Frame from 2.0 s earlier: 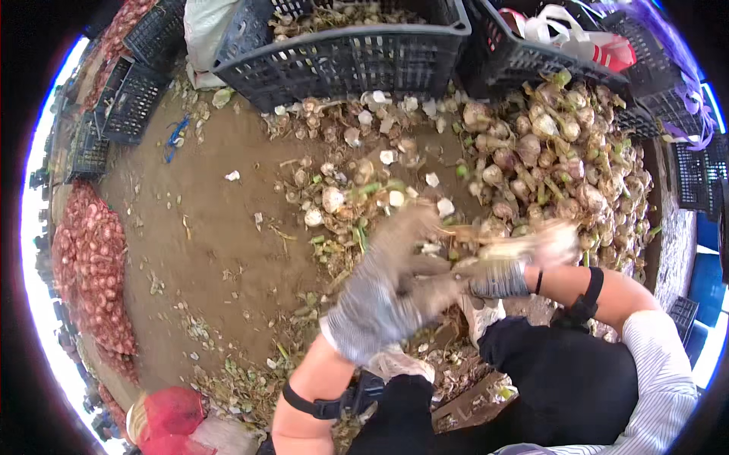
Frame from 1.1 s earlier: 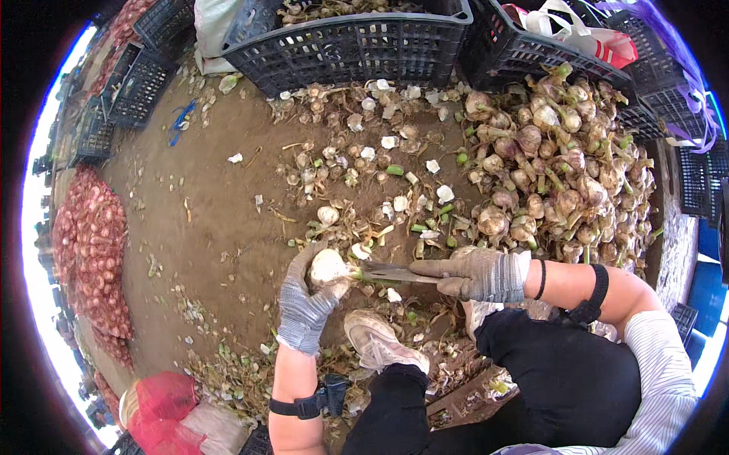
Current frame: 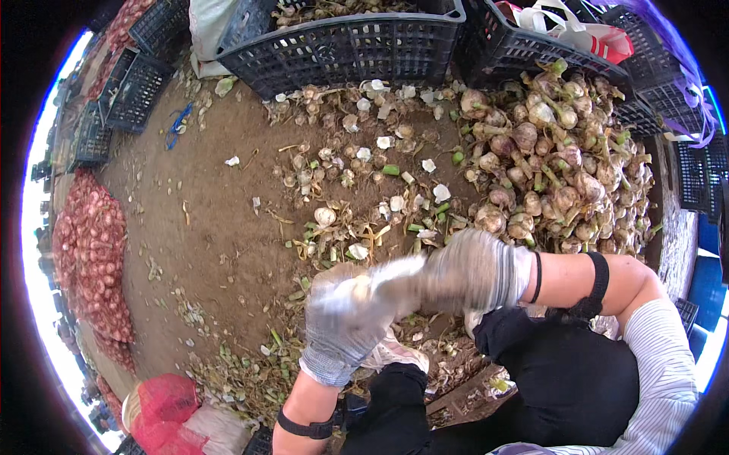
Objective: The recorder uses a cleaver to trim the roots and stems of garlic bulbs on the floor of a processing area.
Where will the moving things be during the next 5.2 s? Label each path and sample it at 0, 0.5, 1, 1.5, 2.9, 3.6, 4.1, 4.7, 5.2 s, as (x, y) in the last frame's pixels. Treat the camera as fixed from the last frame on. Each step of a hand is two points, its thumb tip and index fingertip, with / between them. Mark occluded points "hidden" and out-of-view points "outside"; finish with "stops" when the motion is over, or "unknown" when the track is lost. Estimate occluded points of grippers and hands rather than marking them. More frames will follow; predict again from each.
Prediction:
steel cleaver: (370, 289) (373, 280) (352, 319) (415, 201) (382, 255) (368, 303) (386, 259) (476, 221) (481, 188)
garlic bulb: (355, 289) (354, 283) (354, 277) (364, 301) hidden hidden hidden hidden hidden
garlic bulb: (325, 216) (325, 216) (325, 216) (325, 216) (335, 238) (373, 279) (464, 240) (556, 193) hidden
garlic peels and trimmings: (364, 213) (364, 213) (364, 213) (364, 213) (364, 213) (364, 213) (364, 213) (364, 213) (296, 264)
left hand: (398, 321)/(351, 273) (379, 297)/(346, 250) (413, 316)/(351, 246) (409, 305)/(359, 262) (351, 246)/(331, 219) (403, 302)/(376, 263) (399, 317)/(385, 309) (452, 211)/(453, 175) (331, 292)/(326, 271)
right hand: (429, 281)/(389, 251) (445, 284)/(399, 268) (423, 317)/(369, 301) (450, 224)/(428, 189) (435, 272)/(402, 242) (437, 296)/(393, 286) (445, 281)/(412, 250) (480, 239)/(475, 226) (497, 222)/(490, 209)

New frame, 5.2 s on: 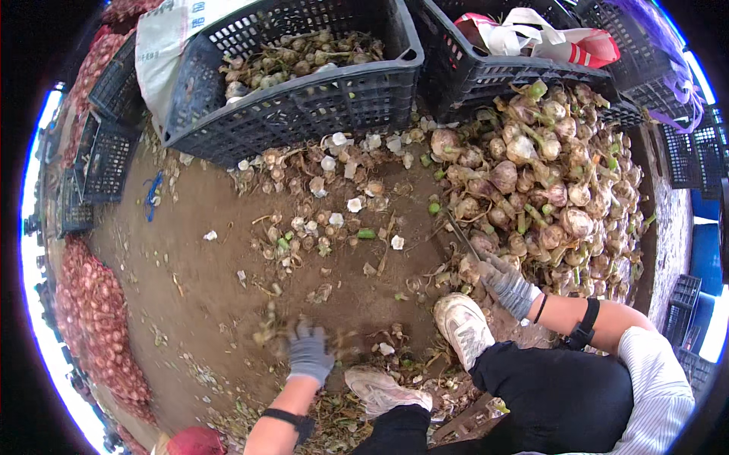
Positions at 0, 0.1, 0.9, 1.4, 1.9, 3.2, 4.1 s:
steel cleaver: (461, 237) (460, 237) (473, 234) (681, 251) hidden hidden hidden
garlic peels and trimmings: (290, 330) (270, 341) (278, 401) (271, 429) stops
left hand: (329, 350)/(321, 330) (330, 314)/(324, 291) (320, 428)/(294, 412) outside outside outside (333, 436)/(316, 434)
right hand: (481, 272)/(473, 255) (477, 275)/(471, 260) (491, 266)/(481, 239) (673, 282)/(664, 238) unknown

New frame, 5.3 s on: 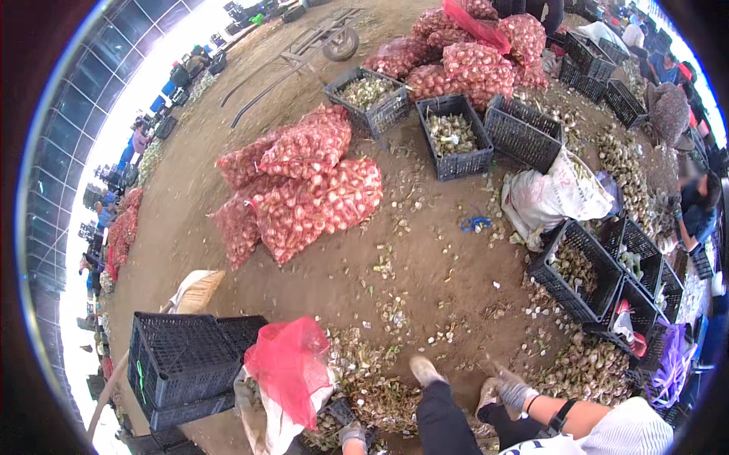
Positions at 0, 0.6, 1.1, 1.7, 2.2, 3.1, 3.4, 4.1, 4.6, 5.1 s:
steel cleaver: (492, 364) (513, 324) (518, 294) (529, 299) (528, 339) (519, 403) (500, 414) hidden hidden hidden
red mesh sack of garlic: (319, 207) (319, 207) (319, 207) (347, 208) (337, 202) (338, 255) (339, 256) (339, 256) (337, 254) (332, 256)
green tie string: hidden hidden hidden hidden (380, 191) (377, 259) (365, 251) (365, 251) (365, 251) (352, 256)
garlic bulb with stem: hidden hidden hidden hidden hidden (400, 249) (393, 263) (562, 232) hidden hidden
left hand: (357, 421)/(357, 430) (331, 285)/(328, 293) (371, 172)/(363, 154) (368, 178)/(362, 174) (372, 199)/(367, 193) (377, 267)/(375, 262) (385, 272)/(386, 263) (523, 263)/(523, 251) (376, 275)/(379, 270) (370, 275)/(369, 274)
right hand: (491, 385)/(495, 365) (515, 339)/(523, 329) (521, 302)/(528, 299) (526, 301)/(536, 305) (508, 337)/(518, 326) (515, 413)/(522, 408) (495, 420)/(505, 417) (466, 417)/(475, 416) (467, 437)/(475, 435) (488, 439)/(496, 436)

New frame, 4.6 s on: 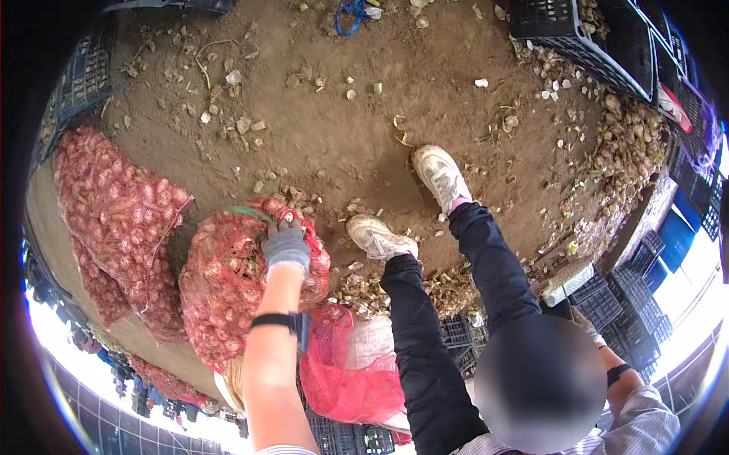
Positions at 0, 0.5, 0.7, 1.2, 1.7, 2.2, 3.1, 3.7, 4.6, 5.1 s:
steel cleaver: hidden hidden hidden (571, 312) (544, 334) (603, 296) (553, 212) (535, 192) (582, 211) (597, 207)
red mesh sack of garlic: (241, 282) (241, 283) (241, 282) (247, 298) (279, 307) (403, 288) (438, 223) (435, 216) (480, 207) (440, 227)
green tie string: (247, 213) (251, 250) (254, 245) (267, 280) hidden hidden (520, 176) (521, 160) (569, 230) (529, 287)
left hand: (304, 244)/(296, 227) (297, 247)/(294, 241) (299, 248)/(296, 243) (315, 278)/(308, 271) (308, 319)/(301, 311) (470, 280)/(446, 274) (514, 193)/(517, 163) (531, 155)/(522, 152) (576, 250)/(569, 222) (531, 305)/(523, 293)
right hand: (567, 324)/(570, 306) (586, 309)/(589, 291) (589, 302)/(590, 283) (566, 336)/(572, 314) (540, 356)/(545, 341) (600, 318)/(599, 303) (556, 241)/(543, 233) (544, 212)/(524, 200) (585, 225)/(576, 216) (589, 239)/(596, 213)

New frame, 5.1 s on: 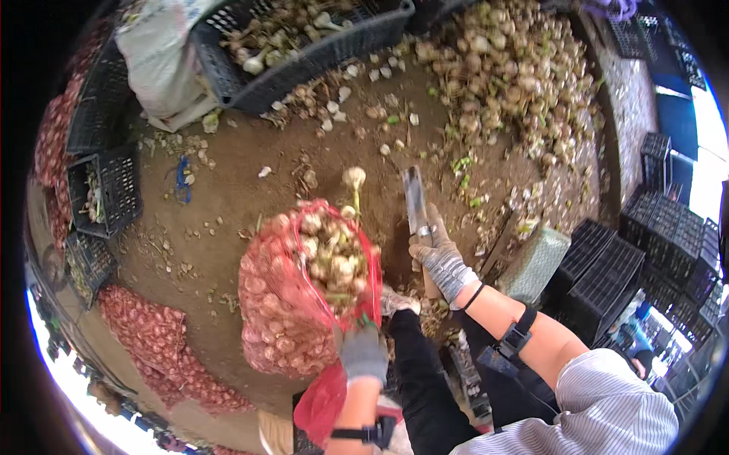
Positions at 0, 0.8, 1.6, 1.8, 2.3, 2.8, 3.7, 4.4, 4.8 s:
steel cleaver: (416, 202) (406, 70) hidden hidden hidden hidden hidden hidden hidden
red mesh sack of garlic: (302, 290) (305, 281) (309, 281) (306, 282) (306, 282) (315, 258) (327, 280) (336, 291) (332, 244)
green tie string: (362, 324) (333, 267) (333, 267) hidden hidden hidden hidden hidden hidden
empty red mesh bag: (325, 407) (325, 407) (325, 407) (335, 415) (329, 417) (319, 410) (325, 388) (296, 406) (277, 410)
left hand: (383, 340)/(371, 329) (406, 391)/(404, 386) (374, 375)/(369, 371) (327, 371)/(330, 363) (326, 398)/(330, 390) (296, 378)/(300, 368) (306, 373)/(310, 363) (314, 422)/(302, 407) (306, 447)/(292, 417)
right hand: (411, 249)/(430, 207) (447, 105)/(432, 84) (301, 280)/(274, 267) (284, 344)/(265, 335) (257, 366)/(240, 356) (234, 326)/(239, 328) (272, 377)/(267, 369) (270, 379)/(227, 365) (215, 183)/(205, 126)

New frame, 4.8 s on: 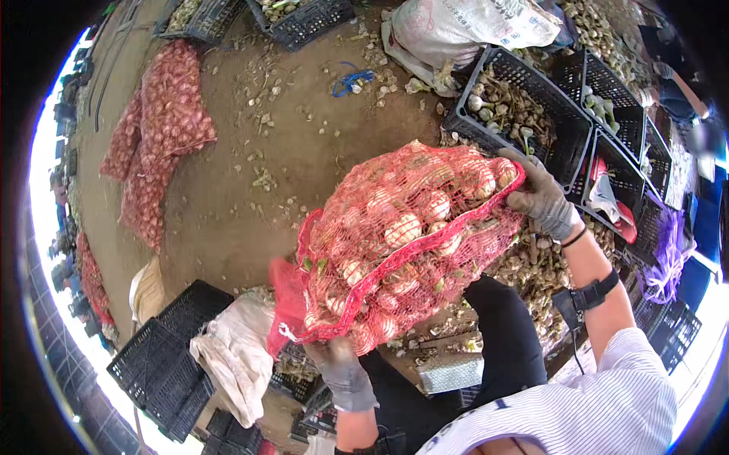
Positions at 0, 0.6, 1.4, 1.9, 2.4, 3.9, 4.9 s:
red mesh sack of garlic: (404, 239) (397, 236) (414, 257) (451, 317) (452, 332) (453, 409) outside
empty red mesh bag: (290, 296) (288, 298) (300, 308) (315, 358) stops
left hand: (336, 343)/(307, 312) (325, 333)/(303, 324) (319, 367)/(331, 355) (391, 423)/(396, 430) outside/(390, 449) outside unknown
right hand: (510, 202)/(502, 156) (451, 172)/(439, 160) (532, 290)/(527, 289) (537, 393)/(536, 388) (556, 405)/(560, 396) unknown

